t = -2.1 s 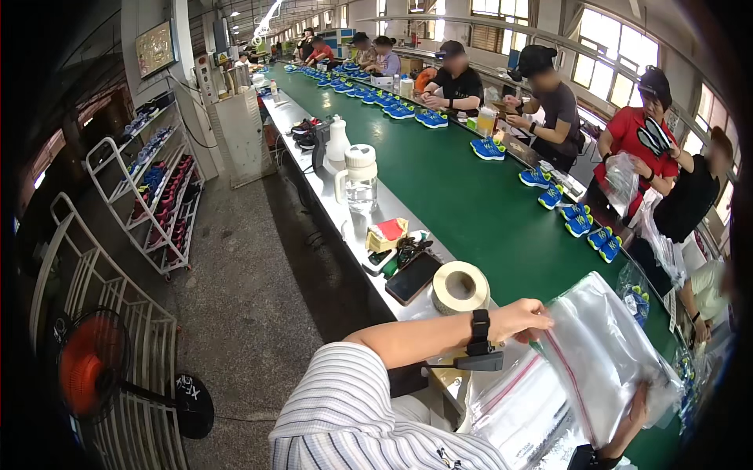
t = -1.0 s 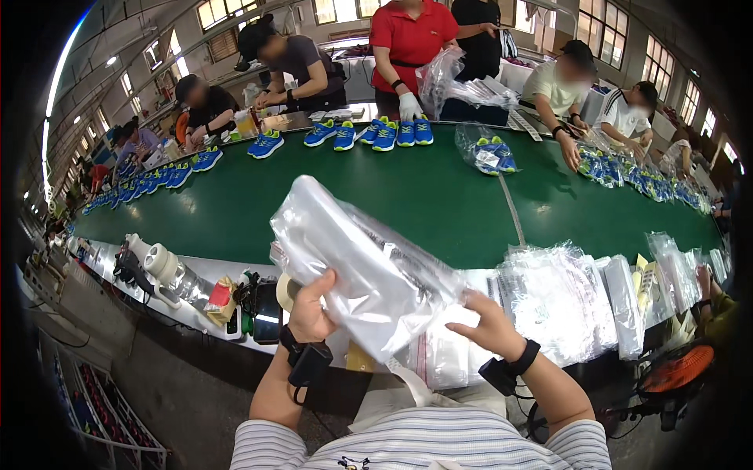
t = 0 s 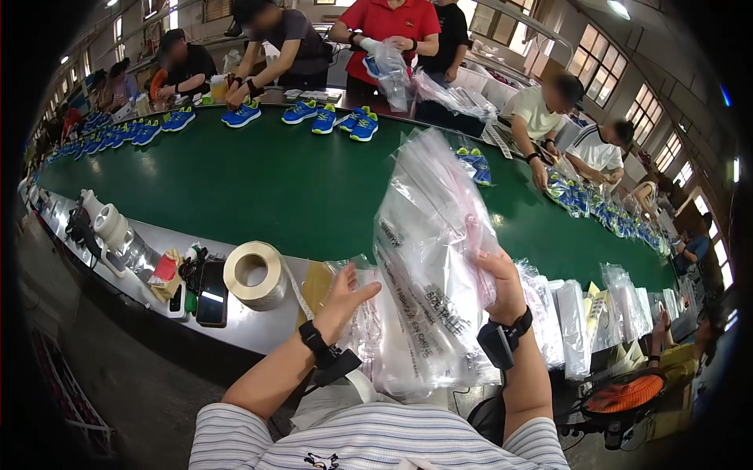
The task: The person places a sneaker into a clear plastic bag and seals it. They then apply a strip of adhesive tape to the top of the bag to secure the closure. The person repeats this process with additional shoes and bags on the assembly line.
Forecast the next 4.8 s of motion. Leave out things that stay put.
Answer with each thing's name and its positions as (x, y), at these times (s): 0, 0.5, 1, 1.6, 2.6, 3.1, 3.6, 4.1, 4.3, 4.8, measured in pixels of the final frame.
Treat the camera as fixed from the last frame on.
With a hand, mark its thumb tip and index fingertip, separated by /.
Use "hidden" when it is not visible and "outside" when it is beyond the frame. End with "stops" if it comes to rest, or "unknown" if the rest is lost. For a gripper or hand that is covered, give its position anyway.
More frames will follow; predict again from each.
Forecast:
bundle of clear plastic bags: (433, 261) (480, 247) (451, 264) (456, 257) (412, 260) (369, 249) (371, 259) (417, 289) (433, 294) (499, 306)
single clear plastic bag: (353, 300) (338, 298) (331, 267) (326, 296) (336, 260) (336, 260) (336, 260) (336, 260) (413, 227) (380, 235)
left hand: (380, 284)/(355, 262) (334, 295)/(311, 266) (296, 260)/(311, 252) (259, 302)/(251, 294) (391, 251)/(401, 259) (372, 222)/(380, 234) (405, 263)/(402, 277) (400, 245)/(402, 265) (366, 237)/(366, 232) (322, 217)/(335, 210)
right hand: (477, 252)/(464, 232) (521, 250)/(511, 230) (500, 258)/(489, 238) (493, 257)/(485, 238) (437, 271)/(429, 250) (406, 292)/(430, 237) (394, 301)/(405, 263) (423, 266)/(406, 260) (454, 256)/(442, 247) (524, 266)/(516, 263)

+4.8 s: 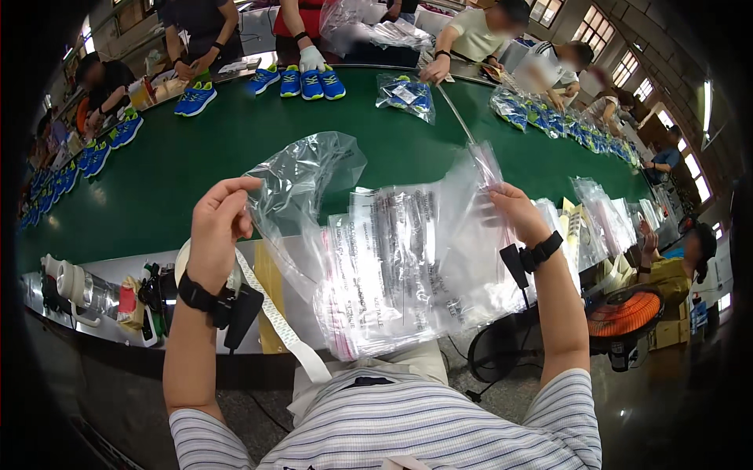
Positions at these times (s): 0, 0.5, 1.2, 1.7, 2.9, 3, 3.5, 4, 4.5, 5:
bundle of clear plastic bags: (471, 241) (470, 251) (471, 251) (454, 245) (470, 248) (469, 244) (482, 225) (475, 222) (483, 211) (485, 217)
single clear plastic bag: (300, 200) (342, 199) (371, 217) hidden (355, 253) (355, 253) (315, 221) (278, 242) (267, 242) (285, 233)
left hand: (244, 193)/(257, 181) (371, 238)/(366, 239) (444, 206)/(438, 211) (446, 184)/(452, 179) (441, 238)/(446, 233) (438, 206)/(443, 208) (271, 143)/(288, 141) (220, 178)/(233, 172) (237, 173)/(249, 160) (374, 302)/(372, 295)
right hand: (490, 194)/(480, 191) (496, 215)/(489, 214) (483, 218)/(470, 212) (468, 227)/(460, 208) (482, 240)/(474, 224) (488, 233)/(477, 215) (518, 210)/(505, 188) (511, 211)/(498, 184) stops

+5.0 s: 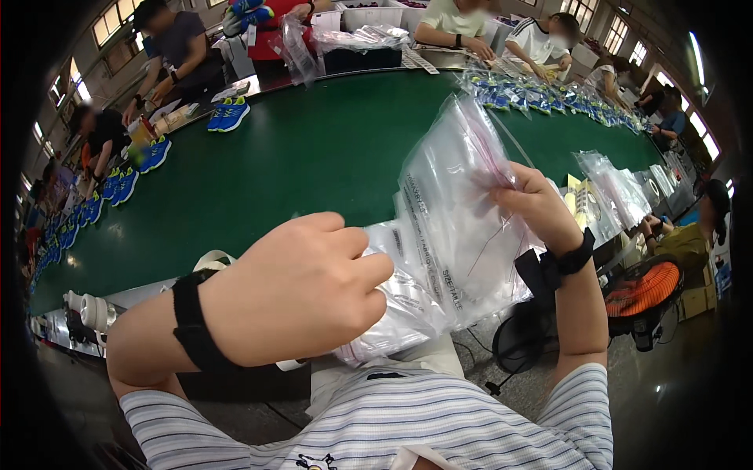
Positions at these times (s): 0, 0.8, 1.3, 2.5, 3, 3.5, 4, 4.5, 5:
bundle of clear plastic bags: (465, 211) (481, 217) (436, 212) (327, 246) (253, 292) (263, 264) (281, 267) (287, 263) (306, 276)
single clear plastic bag: (280, 248) (308, 230) (304, 231) hidden hidden hidden hidden hidden hidden
left hand: (339, 309)/(333, 302) (216, 141)/(215, 135) (284, 137)/(297, 122) (265, 206)/(285, 178) (191, 243)/(195, 214) (177, 259)/(186, 242) (192, 266)/(204, 245) (201, 269)/(213, 258) (239, 333)/(232, 347)
right hand: (495, 198)/(472, 176) (521, 187)/(503, 168) (479, 189)/(455, 163) (413, 212)/(427, 166) (347, 252)/(314, 252) (367, 225)/(358, 202) (377, 214)/(372, 193) (379, 208)/(376, 195) (403, 242)/(402, 239)

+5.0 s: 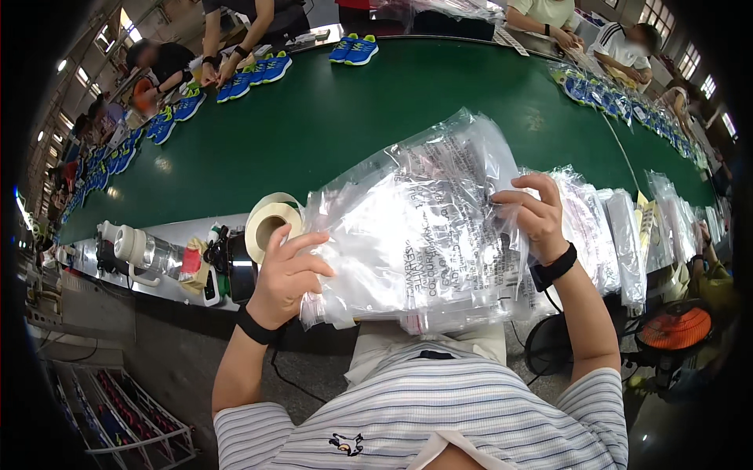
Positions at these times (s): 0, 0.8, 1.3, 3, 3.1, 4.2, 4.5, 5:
bundle of clear plastic bags: (412, 229) (400, 257) (397, 261) (423, 243) stops
left hand: (317, 279)/(306, 293) (346, 323)/(364, 315) (331, 270)/(313, 246) (311, 220)/(308, 208) (310, 218)/(308, 207) (269, 312)/(264, 315) (244, 353)/(250, 350) (213, 328)/(226, 327)
right hand: (508, 215)/(510, 212) (441, 269)/(432, 240) (449, 252)/(454, 228) (499, 242)/(517, 222) (500, 244)/(517, 225) (564, 230)/(576, 215) (538, 251)/(539, 224) (453, 280)/(450, 256)

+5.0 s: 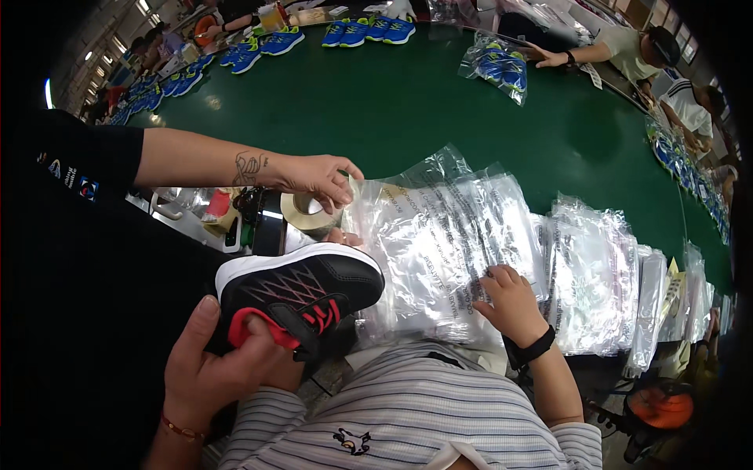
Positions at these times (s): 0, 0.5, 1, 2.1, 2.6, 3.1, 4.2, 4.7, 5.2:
roll of adhesive labels: (311, 206) (311, 206) (311, 206) (314, 191) (306, 200) (304, 192) (304, 192) (312, 196) (310, 198)
single clear plastic bag: (406, 223) (402, 221) (414, 238) (345, 194) stops
left hand: (218, 301)/(231, 309) (213, 323)/(228, 330) (203, 328)/(221, 329) (254, 381)/(255, 372) (353, 314)/(347, 295) (287, 274)/(299, 275) (274, 218)/(320, 204) (322, 303)/(300, 280) (326, 302)/(316, 286)
right hand: (478, 304)/(483, 279) (397, 266)/(406, 245) (461, 246)/(470, 248) (350, 292)/(359, 298) (363, 296)/(364, 294) (360, 276)/(369, 255) (377, 268)/(382, 233) (381, 301)/(377, 276) (401, 295)/(408, 283)

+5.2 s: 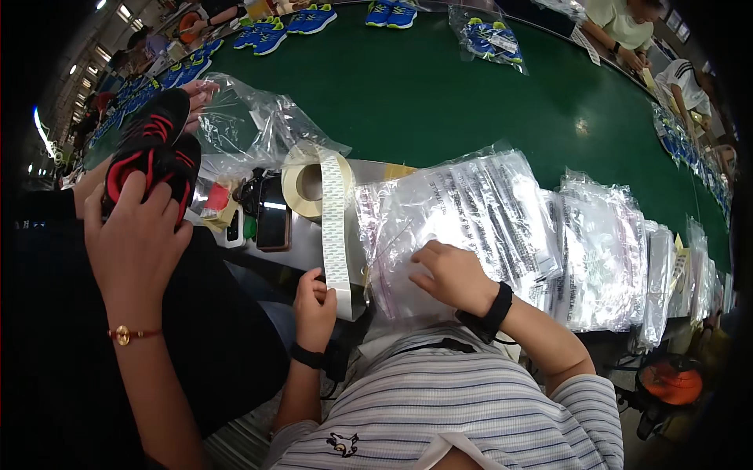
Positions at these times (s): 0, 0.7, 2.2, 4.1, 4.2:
left hand: (337, 289)/(326, 273) (416, 238)/(428, 237) (360, 278)/(361, 266) (436, 230)/(445, 233) (439, 230)/(445, 231)
right hand: (415, 277)/(421, 265) (477, 207)/(480, 189) (382, 293)/(382, 289) (470, 229)/(468, 232) (466, 233)/(465, 236)

